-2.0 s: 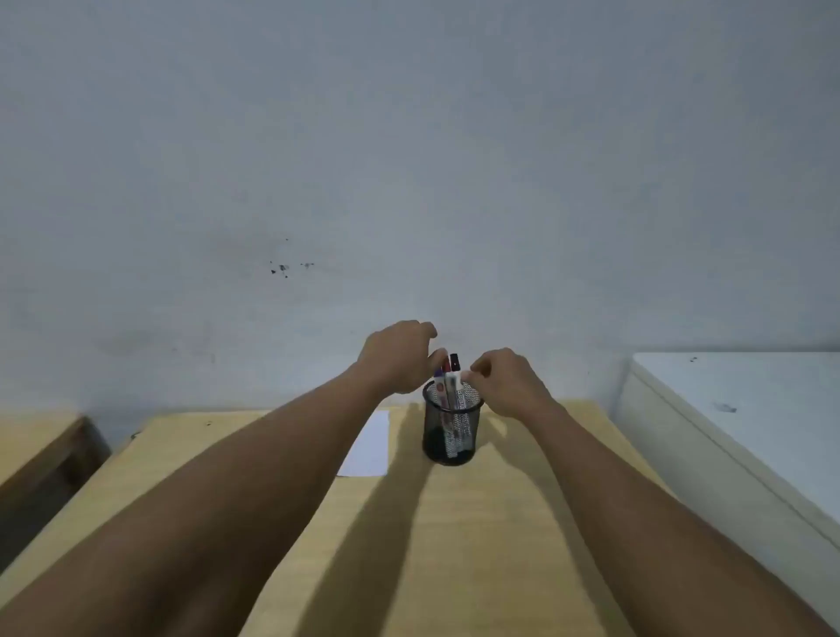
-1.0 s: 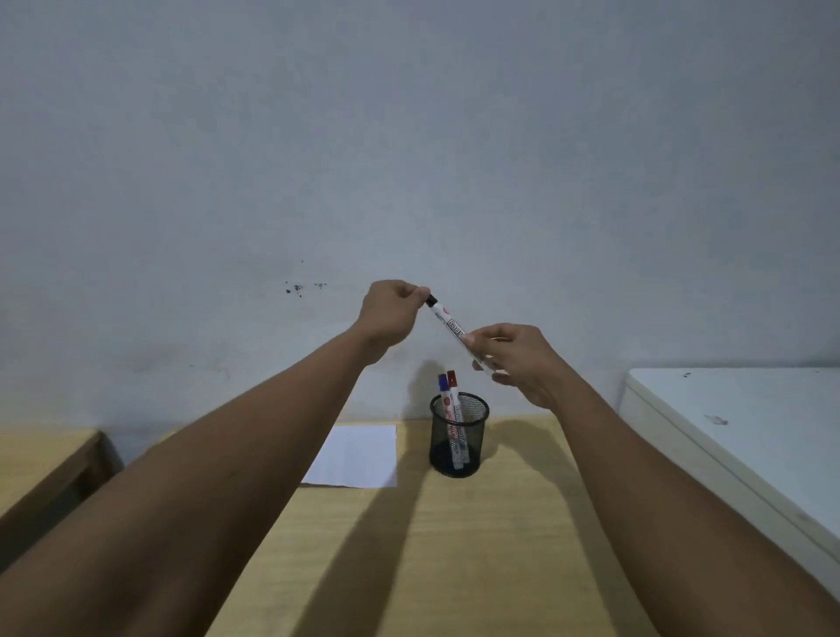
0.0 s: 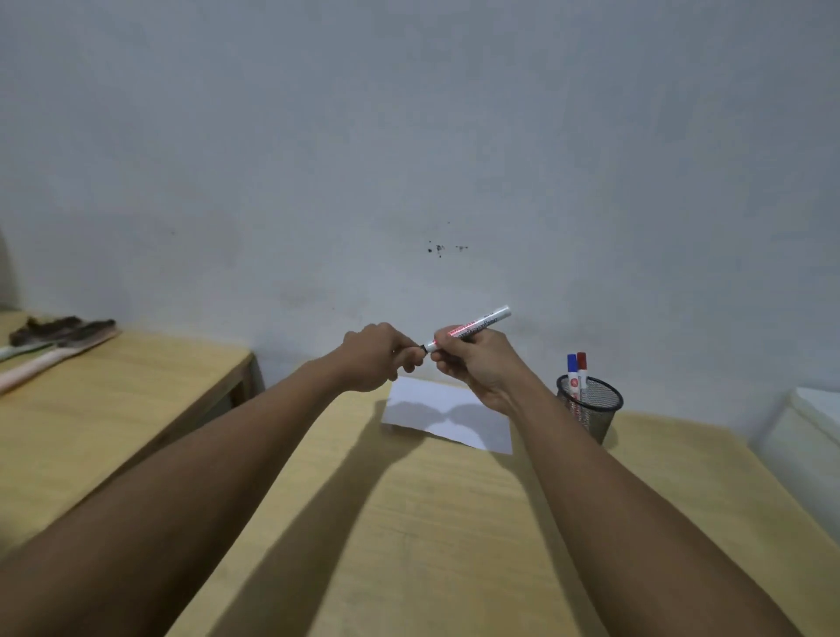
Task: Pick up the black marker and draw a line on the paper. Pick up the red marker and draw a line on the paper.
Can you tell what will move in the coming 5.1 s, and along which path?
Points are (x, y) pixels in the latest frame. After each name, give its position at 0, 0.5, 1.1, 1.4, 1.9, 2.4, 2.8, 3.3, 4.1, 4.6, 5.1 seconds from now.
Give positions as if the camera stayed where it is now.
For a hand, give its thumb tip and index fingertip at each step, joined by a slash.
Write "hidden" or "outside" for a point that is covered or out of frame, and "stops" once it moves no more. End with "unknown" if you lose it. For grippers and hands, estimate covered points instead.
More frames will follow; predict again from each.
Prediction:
black marker: (466, 328) (442, 335) (430, 362) (430, 363) (430, 365) (431, 362) (485, 329) (650, 276) (649, 327) (629, 349) (598, 389)
black marker cap: (421, 348) (392, 362) (393, 404) (393, 403) (393, 404) (393, 405) (407, 374) (549, 289) (610, 306) (639, 314) (599, 359)
red marker cap: (581, 360) (581, 360) (581, 360) (581, 360) (581, 360) (581, 360) (581, 360) (581, 360) (581, 360) (581, 360) (587, 327)
left hand: (418, 350)/(411, 372) (392, 353)/(386, 381) (392, 398)/(395, 406) (394, 400)/(395, 403) (394, 401)/(397, 401) (395, 401)/(397, 401) (410, 374)/(415, 376) (558, 296)/(557, 292) (628, 290)/(610, 287) (603, 330)/(585, 324) (585, 355)/(585, 366)
right hand: (435, 339)/(432, 342) (422, 337)/(417, 344) (403, 370)/(405, 370) (403, 368)/(406, 378) (402, 370)/(406, 380) (402, 370)/(405, 376) (448, 335)/(451, 333) (584, 278)/(576, 288) (627, 290)/(648, 278) (625, 335)/(647, 301) (597, 371)/(599, 350)

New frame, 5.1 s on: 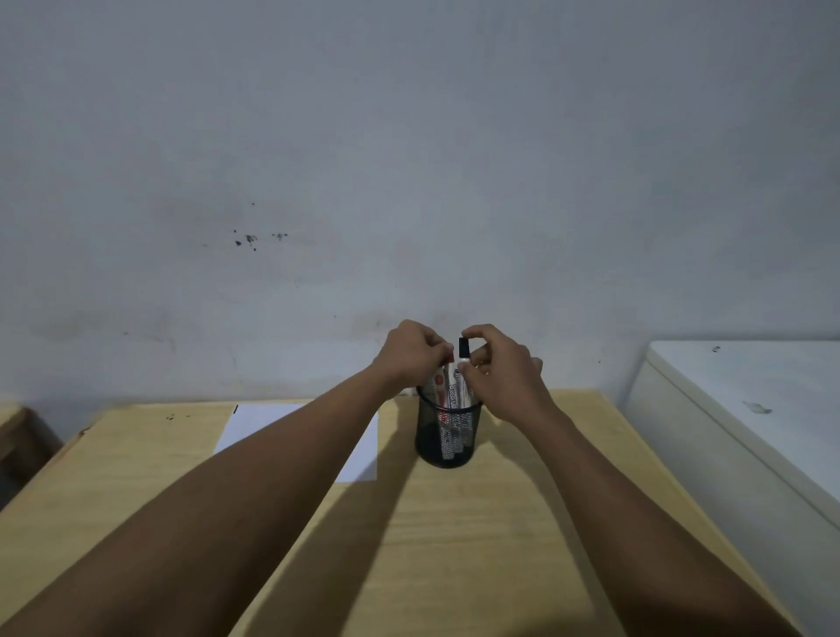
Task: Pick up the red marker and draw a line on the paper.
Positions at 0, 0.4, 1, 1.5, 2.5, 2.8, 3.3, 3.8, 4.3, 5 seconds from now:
red marker: (450, 398) (451, 389) (451, 252) (480, 239) (326, 321) (283, 361) (277, 377) (280, 378) (280, 379) (293, 351)
red marker cap: (438, 319) (430, 284) (413, 206) (372, 255) (215, 397) (220, 440) (221, 453) stops
left hand: (448, 345)/(449, 358) (459, 331)/(460, 343) (405, 187)/(427, 204) (384, 271)/(376, 243) (218, 398)/(218, 402) (227, 440)/(227, 437) (223, 450)/(228, 438) (223, 450)/(232, 427) (223, 449)/(232, 430) (223, 448)/(231, 440)
right hand: (461, 363)/(462, 337) (468, 349)/(469, 328) (468, 278)/(469, 277) (408, 222)/(405, 239) (279, 335)/(284, 333) (238, 366)/(250, 384) (238, 395)/(251, 404) (244, 392)/(253, 398) (242, 396)/(255, 400) (252, 367)/(257, 370)

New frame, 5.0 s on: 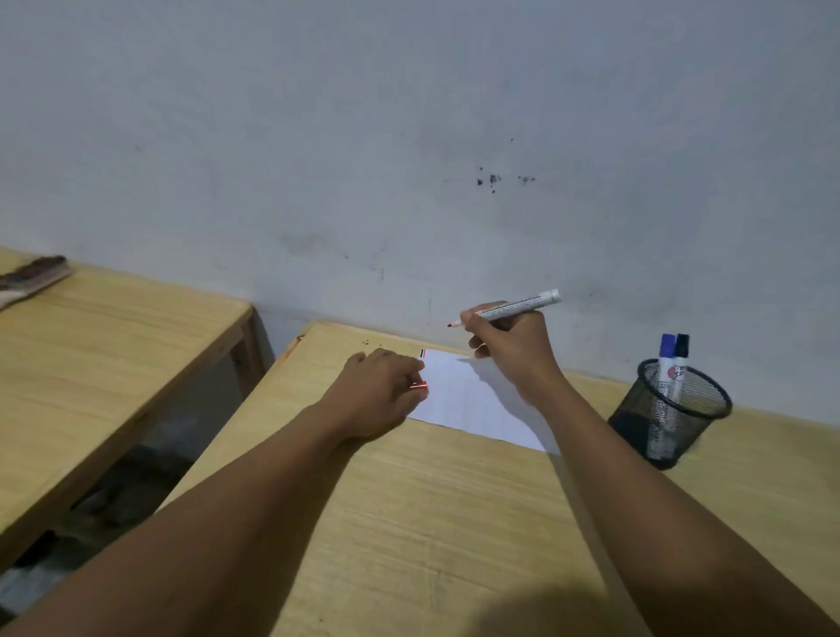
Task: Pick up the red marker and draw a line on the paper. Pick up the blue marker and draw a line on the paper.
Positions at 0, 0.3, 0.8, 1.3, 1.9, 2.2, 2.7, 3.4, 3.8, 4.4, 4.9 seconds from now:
red marker: (508, 309) (613, 272) outside outside (768, 342) (728, 346) (700, 375) (675, 392) stops
blue marker: (660, 395) (660, 395) (660, 395) (660, 395) (660, 395) (660, 395) (659, 393) (702, 342) outside outside outside
red marker cap: (420, 386) (491, 313) (784, 244) outside (775, 289) (748, 302) (713, 334) (679, 346) stops
blue marker cap: (667, 345) (667, 345) (667, 345) (667, 345) (667, 345) (667, 345) (667, 341) (704, 277) (790, 176) (833, 247) (694, 241)
left hand: (424, 387)/(425, 379) (500, 316)/(498, 309) (812, 261)/(786, 251) outside outside/(794, 274) (696, 331)/(669, 315) (677, 353)/(664, 331) (711, 285)/(706, 267) (828, 180)/(772, 174) outside/(818, 213) (691, 243)/(662, 259)
right hand: (463, 316)/(464, 320) (552, 279)/(546, 285) outside outside (753, 315)/(770, 324) (727, 339)/(762, 297) (702, 362)/(720, 317) (756, 318)/(757, 299) outside outside outside

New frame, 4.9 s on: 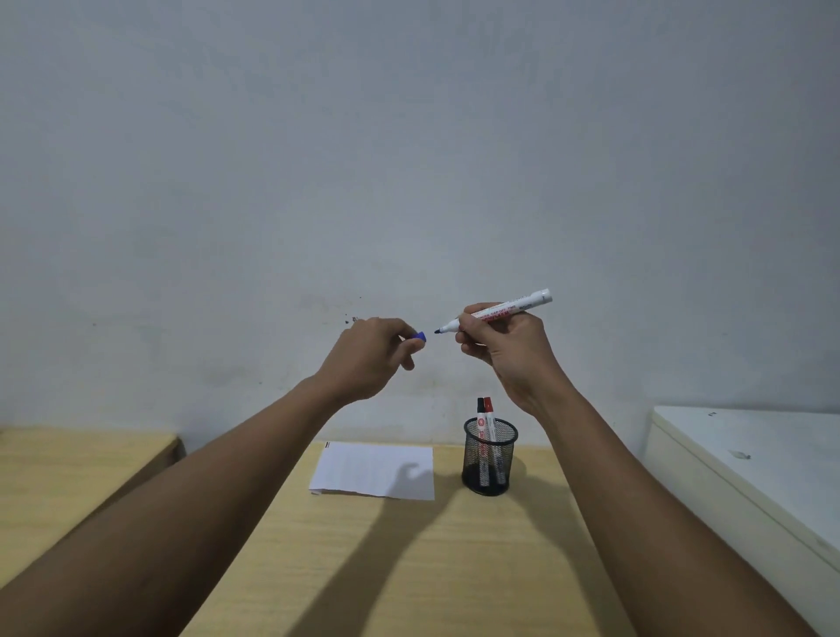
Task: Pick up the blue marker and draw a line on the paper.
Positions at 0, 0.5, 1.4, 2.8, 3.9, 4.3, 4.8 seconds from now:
blue marker: (496, 311) (410, 373) (360, 423) (360, 426) (484, 308) (518, 310) (524, 330)
blue marker cap: (420, 338) (329, 427) (321, 473) (322, 474) (422, 330) (460, 331) (474, 332)
left hand: (418, 338)/(414, 348) (336, 427)/(330, 429) (326, 470)/(325, 462) (328, 472)/(325, 466) (427, 333)/(424, 327) (465, 339)/(455, 335) (480, 336)/(476, 331)
right hand: (463, 319)/(463, 318) (376, 375)/(387, 379) (333, 434)/(339, 439) (333, 441)/(341, 445) (440, 316)/(439, 323) (470, 309)/(469, 333) (527, 300)/(535, 314)

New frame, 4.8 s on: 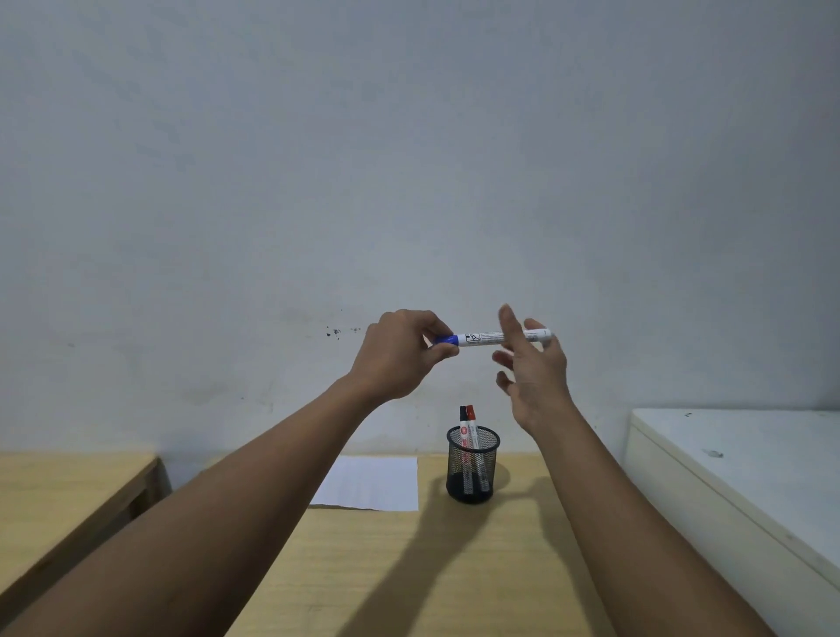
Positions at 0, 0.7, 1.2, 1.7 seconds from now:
blue marker: (496, 338) (475, 365) (492, 392) (483, 421)
blue marker cap: (449, 340) (452, 344) (497, 362) (480, 393)
left hand: (455, 344)/(452, 340) (464, 350)/(456, 350) (469, 411)/(453, 391) (472, 456)/(458, 422)
right hand: (500, 309)/(510, 322) (473, 374)/(482, 360) (487, 388)/(498, 345) (475, 406)/(478, 381)

